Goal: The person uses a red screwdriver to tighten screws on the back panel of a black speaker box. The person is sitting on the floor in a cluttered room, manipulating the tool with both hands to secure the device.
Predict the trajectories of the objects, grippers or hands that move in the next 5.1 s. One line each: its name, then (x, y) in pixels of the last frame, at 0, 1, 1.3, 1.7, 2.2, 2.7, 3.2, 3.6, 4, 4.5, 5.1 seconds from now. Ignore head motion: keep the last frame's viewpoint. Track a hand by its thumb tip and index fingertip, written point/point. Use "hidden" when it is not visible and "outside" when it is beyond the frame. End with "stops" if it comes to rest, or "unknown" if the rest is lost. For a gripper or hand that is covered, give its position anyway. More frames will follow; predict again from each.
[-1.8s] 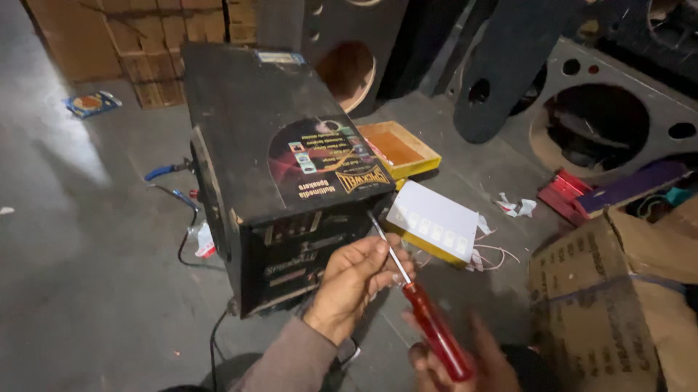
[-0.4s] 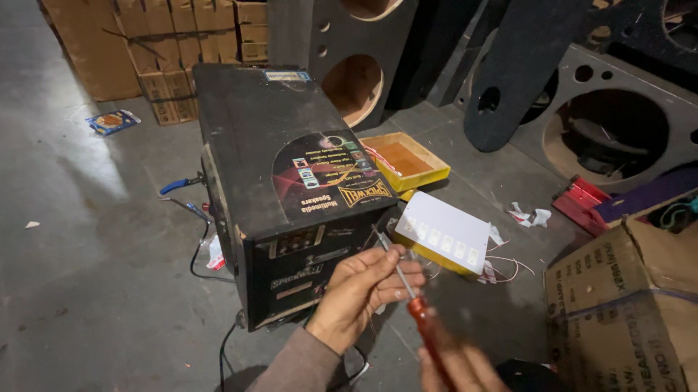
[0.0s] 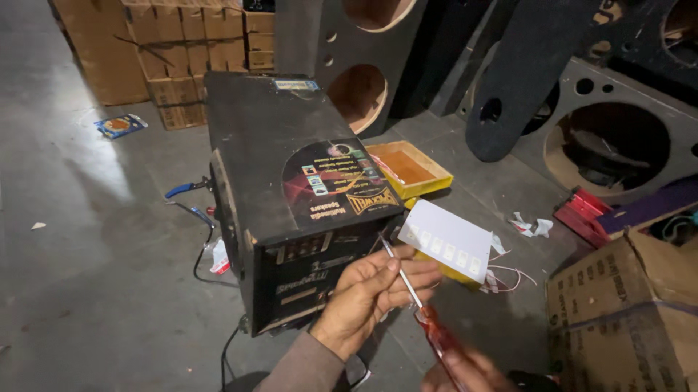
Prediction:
red-handled screwdriver: (425, 315) (418, 325) (410, 324) (406, 316) (403, 313) (403, 313) (415, 332) (411, 320) (408, 317) (412, 317) (420, 308)
left hand: (393, 256)/(414, 251) (369, 242)/(383, 245) (368, 241)/(380, 237) (370, 235)/(386, 239) (373, 233)/(383, 236) (365, 231)/(381, 232) (368, 232)/(383, 234) stops
right hand: (450, 360)/(431, 334) (426, 351)/(432, 326) (435, 345)/(423, 337) (437, 326)/(408, 320) (400, 336)/(413, 320) (402, 349)/(414, 308) (418, 365)/(429, 336) (417, 340)/(417, 318) (415, 341)/(417, 313) (419, 338)/(416, 314) (428, 351)/(441, 316)

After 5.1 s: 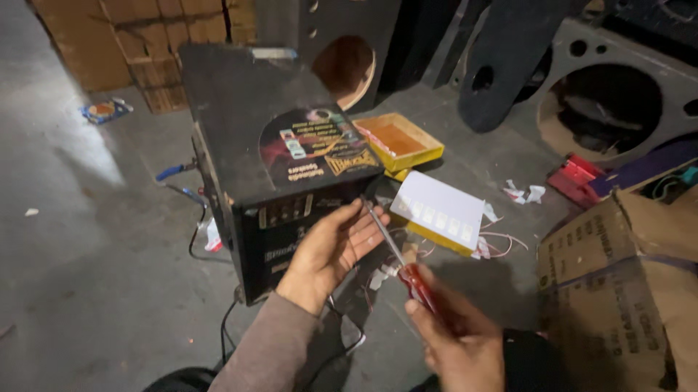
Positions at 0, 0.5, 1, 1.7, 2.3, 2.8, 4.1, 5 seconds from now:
red-handled screwdriver: (408, 273) (398, 288) (400, 310) (402, 333) (406, 334) (411, 330) (434, 331) (389, 302)
left hand: (356, 203)/(370, 207) (359, 199)/(374, 202) (358, 204)/(372, 205) (356, 210)/(381, 208) (361, 204)/(373, 205) (360, 208)/(372, 213) (366, 213)/(375, 224) (350, 246)/(362, 240)
right hand: (415, 312)/(428, 281) (403, 314)/(411, 283) (417, 324)/(400, 310) (414, 341)/(403, 333) (419, 342)/(407, 334) (425, 338)/(412, 332) (449, 337)/(435, 334) (400, 307)/(388, 300)

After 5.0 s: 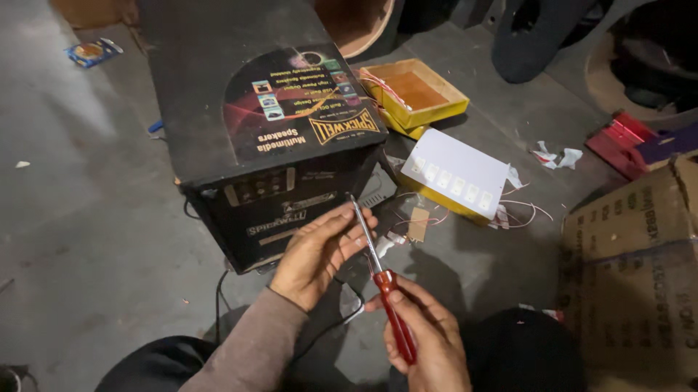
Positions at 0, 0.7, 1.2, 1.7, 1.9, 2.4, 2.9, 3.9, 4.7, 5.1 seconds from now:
red-handled screwdriver: (384, 280) (382, 275) (384, 277) (385, 262) (385, 271) (383, 268) (388, 271) (382, 265) (381, 277) (381, 277)
left hand: (343, 215)/(358, 208) (340, 216)/(353, 209) (359, 221)/(365, 231) (370, 228)/(368, 246) (367, 225)/(368, 239) (357, 223)/(372, 226) (375, 233)/(373, 253) (367, 231)/(376, 243) (358, 234)/(379, 231) (365, 236)/(380, 242)
right hand: (395, 288)/(384, 277) (411, 292)/(373, 287) (403, 288)/(381, 285) (385, 295)/(392, 262) (400, 288)/(403, 268) (404, 302)/(402, 269) (393, 320)/(407, 281) (402, 299)/(403, 267) (410, 305)/(372, 288) (406, 301)/(383, 278)

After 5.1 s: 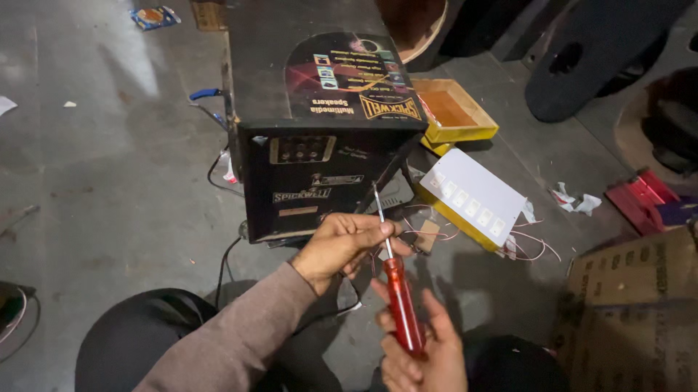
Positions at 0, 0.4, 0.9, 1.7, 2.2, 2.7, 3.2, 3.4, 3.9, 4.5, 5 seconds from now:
red-handled screwdriver: (394, 268) (402, 265) (405, 269) (405, 269) (410, 268) (426, 264) (428, 279) (407, 292) (391, 291) stops
left hand: (386, 225)/(398, 235) (395, 232)/(403, 243) (394, 234)/(400, 239) (398, 234)/(407, 232) (405, 237)/(405, 236) (362, 194)/(375, 193) (373, 187)/(382, 196) (379, 187)/(384, 201) (378, 196)/(381, 200) (375, 196)/(382, 207) (380, 197)/(391, 204)
right hand: (415, 294)/(394, 271) (394, 309)/(436, 272) (427, 297)/(443, 264) (450, 294)/(405, 273) (438, 293)/(430, 254) (427, 294)/(434, 264) (420, 315)/(437, 288) (423, 334)/(413, 294) (389, 316)/(398, 298) (386, 312)/(393, 296) (386, 312)/(392, 295)

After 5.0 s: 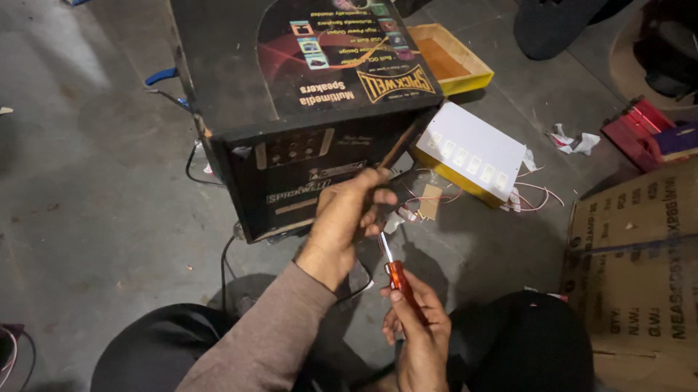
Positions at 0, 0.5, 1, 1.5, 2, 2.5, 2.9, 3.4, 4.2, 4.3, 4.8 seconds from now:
left hand: (377, 173)/(389, 179) (341, 198)/(349, 216) (357, 199)/(368, 202) (357, 197)/(367, 199) (359, 196)/(367, 200) (361, 192)/(368, 202) (365, 196)/(367, 195) (367, 201)/(370, 198) (380, 209)/(381, 216) stops
right hand: (395, 293)/(398, 273) (401, 294)/(400, 273) (397, 288)/(392, 268) (397, 286)/(388, 268) (396, 281)/(387, 267) (411, 274)/(373, 259) (406, 273)/(378, 254) (401, 276)/(383, 260) (408, 280)/(371, 276) (385, 286)/(393, 257) (408, 287)/(402, 264)

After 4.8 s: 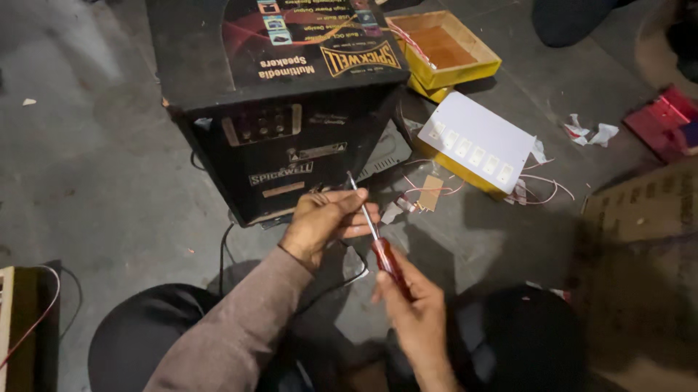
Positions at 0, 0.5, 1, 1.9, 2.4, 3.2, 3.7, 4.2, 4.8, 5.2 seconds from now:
left hand: (359, 194)/(368, 199) (362, 195)/(369, 204) (361, 198)/(366, 204) (355, 193)/(367, 202) (359, 200)/(365, 209) (358, 202)/(363, 208) (354, 202)/(366, 201) (363, 205)/(362, 211) (356, 203)/(369, 198) (365, 204)/(366, 214)
right hand: (388, 274)/(387, 252) (402, 284)/(371, 274) (424, 279)/(381, 274) (410, 279)/(396, 259) (405, 276)/(365, 274) (404, 275)/(379, 285) (404, 278)/(362, 276) (405, 276)/(399, 260) (421, 271)/(379, 275) (391, 286)/(398, 258)

